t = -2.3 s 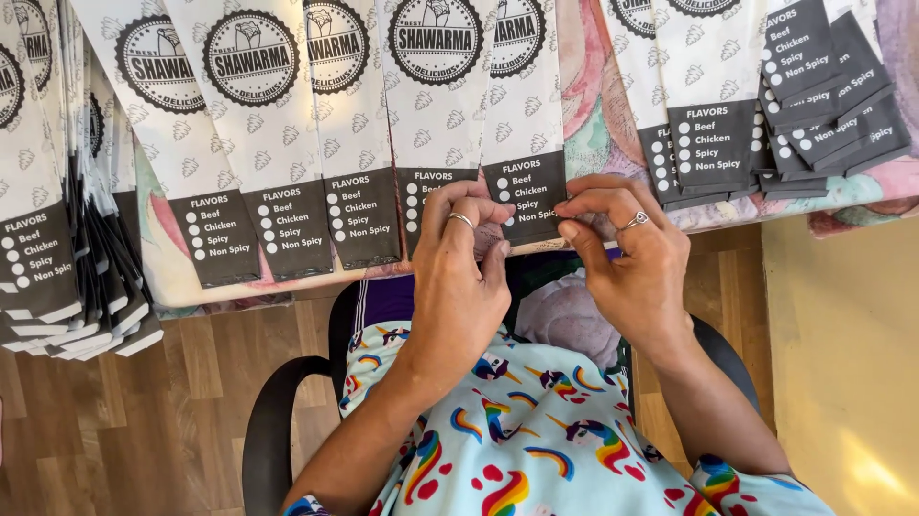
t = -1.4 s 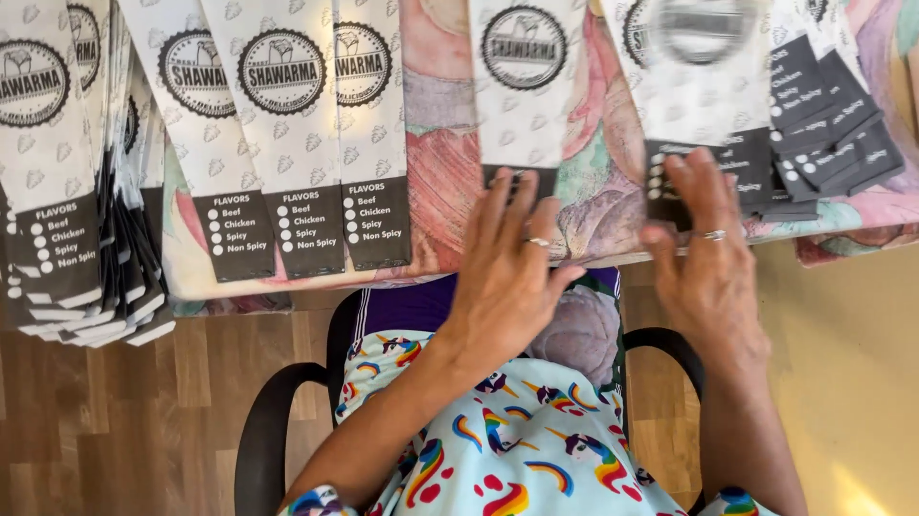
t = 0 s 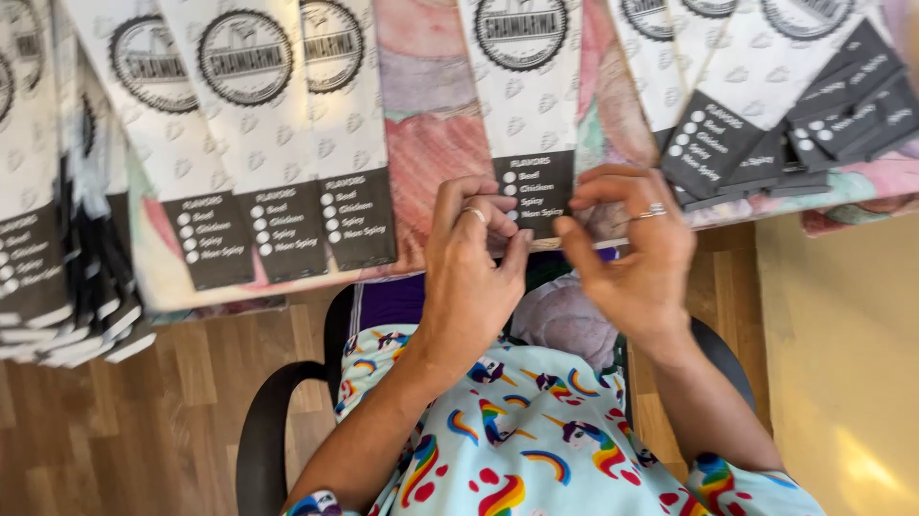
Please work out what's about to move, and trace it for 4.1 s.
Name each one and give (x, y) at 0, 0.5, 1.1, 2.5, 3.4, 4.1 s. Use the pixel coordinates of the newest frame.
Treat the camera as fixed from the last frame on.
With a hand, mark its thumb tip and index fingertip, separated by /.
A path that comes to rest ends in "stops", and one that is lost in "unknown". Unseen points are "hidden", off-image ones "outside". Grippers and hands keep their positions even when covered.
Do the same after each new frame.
shawarma paper bag: (527, 89) (524, 95) (639, 57) (672, 68) (672, 68) hidden
shawarma paper bag: (346, 112) (346, 112) (326, 119) (464, 107) (445, 123) (631, 101)
shawarma paper bag: (263, 120) (263, 120) (263, 120) (263, 120) (251, 133) (480, 89)
left hand: (522, 228)/(503, 235) (534, 222)/(505, 211) (424, 219)/(383, 181) (484, 237)/(467, 247) (355, 223)/(304, 189) (484, 253)/(482, 216)
right hand: (551, 219)/(574, 204) (559, 221)/(568, 204) (594, 217)/(636, 144) (518, 229)/(535, 228) (525, 234)/(488, 227) (515, 255)/(512, 227)

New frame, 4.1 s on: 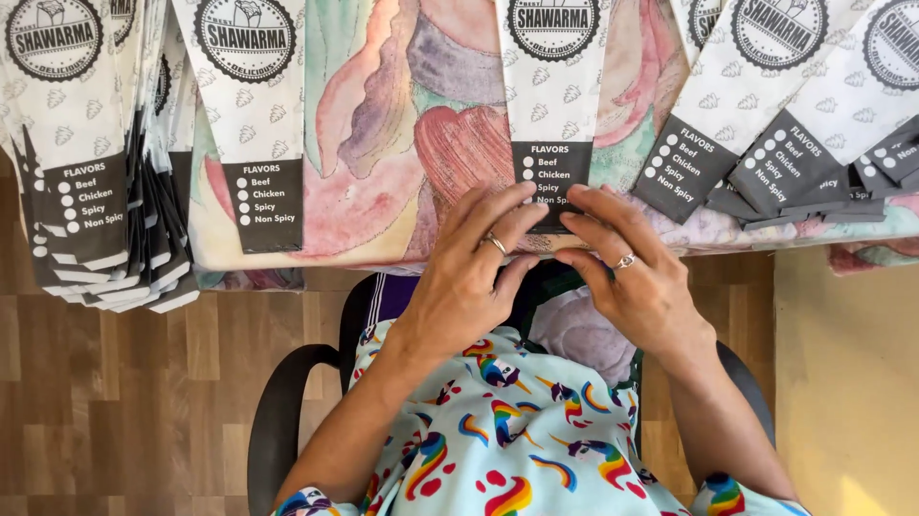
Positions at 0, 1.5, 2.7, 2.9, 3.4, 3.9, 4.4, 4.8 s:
shawarma paper bag: (553, 83) (549, 98) (679, 78) stops
shawarma paper bag: (254, 97) (254, 97) (568, 104) (537, 93) (552, 93) (550, 97) (554, 91) (560, 84)
left hand: (534, 244)/(542, 206) (551, 233)/(518, 199) (522, 256)/(533, 214) (534, 248)/(537, 221) (531, 242)/(528, 239) (527, 232)/(512, 218) (561, 229)/(521, 202) (524, 225)/(523, 202)
right hand: (566, 249)/(568, 220) (572, 228)/(579, 204) (543, 281)/(558, 232) (565, 253)/(574, 220) (588, 242)/(579, 237) (561, 226)/(585, 213) (577, 221)/(582, 210) (590, 223)/(585, 209)

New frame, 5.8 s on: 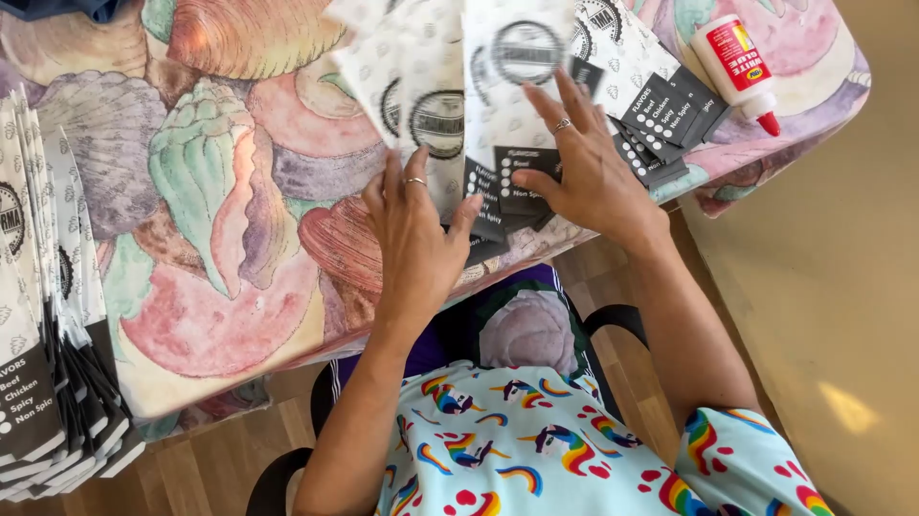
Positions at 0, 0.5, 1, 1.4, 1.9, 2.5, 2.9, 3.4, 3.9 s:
shawarma paper bag: (527, 92) (513, 91) (551, 52) (487, 86) hidden hidden hidden hidden hidden
shawarma paper bag: (442, 155) (428, 156) (388, 158) (439, 170) (469, 163) (512, 171) (487, 157) (453, 145) (449, 140)
bunch of shawarma paper bags: (639, 79) (639, 79) (639, 79) (639, 79) (597, 87) (571, 142) (566, 136) (557, 139) (690, 66)
left hand: (473, 198)/(418, 152) (465, 171)/(389, 137) (367, 150)/(325, 130) (462, 187)/(390, 155) (479, 154)/(406, 125) (593, 228)/(476, 130) (532, 189)/(428, 122) (507, 153)/(388, 119) (486, 145)/(393, 117)
right hand: (518, 168)/(538, 76) (514, 131)/(553, 40) (579, 37)/(606, 8) (503, 55)/(529, 26) (588, 31)/outside (571, 113)/(599, 60) (589, 161)/(629, 91) (562, 142)/(622, 116) (720, 5)/outside

